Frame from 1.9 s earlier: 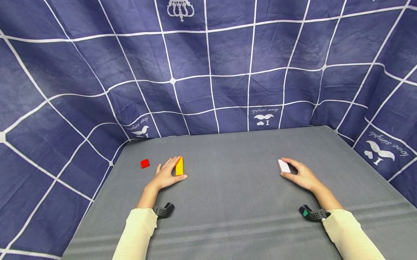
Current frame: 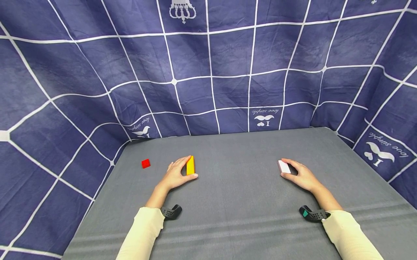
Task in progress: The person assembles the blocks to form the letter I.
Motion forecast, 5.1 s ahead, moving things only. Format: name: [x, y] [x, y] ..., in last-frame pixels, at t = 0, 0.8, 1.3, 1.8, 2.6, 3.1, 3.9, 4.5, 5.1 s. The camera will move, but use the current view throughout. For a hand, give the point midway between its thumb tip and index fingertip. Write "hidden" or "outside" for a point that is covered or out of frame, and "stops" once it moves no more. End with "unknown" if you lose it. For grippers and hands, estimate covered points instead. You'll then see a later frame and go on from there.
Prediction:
long yellow block: [190, 166] [206, 167] [216, 167] [223, 168] [230, 170] stops
pale pink block: [284, 167] [284, 167] [284, 167] [284, 167] [284, 167] [284, 167] [286, 168] [284, 166] [272, 166]
right hand: [283, 168] [283, 168] [283, 168] [283, 168] [283, 168] [283, 168] [285, 169] [283, 168] [271, 168]

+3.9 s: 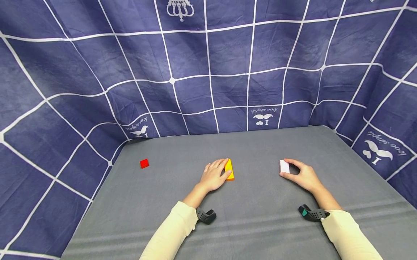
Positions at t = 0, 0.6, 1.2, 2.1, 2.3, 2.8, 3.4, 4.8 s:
pale pink block: [285, 167] [283, 165] [271, 165] [255, 170] [252, 172] [242, 180] [233, 188] [231, 188]
right hand: [284, 168] [282, 167] [270, 168] [254, 173] [250, 175] [238, 184] [229, 193] [228, 192]

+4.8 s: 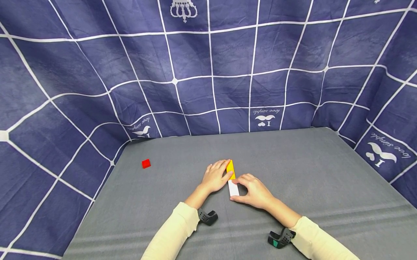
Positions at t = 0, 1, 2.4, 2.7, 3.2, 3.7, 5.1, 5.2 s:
left hand: [230, 167] [230, 168] [218, 164] [201, 161] [179, 157] [159, 156] [141, 165] [142, 164]
right hand: [229, 193] [230, 177] stops

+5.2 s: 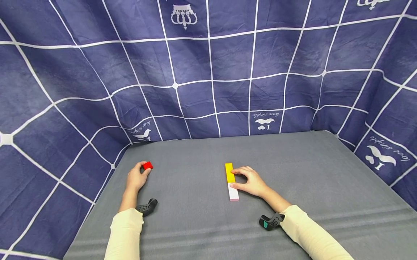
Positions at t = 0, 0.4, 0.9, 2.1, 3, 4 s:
small red cube: [148, 166] [155, 161] [171, 157] [197, 155] [214, 154] [227, 157]
left hand: [142, 167] [151, 162] [168, 158] [194, 157] [212, 155] [225, 157]

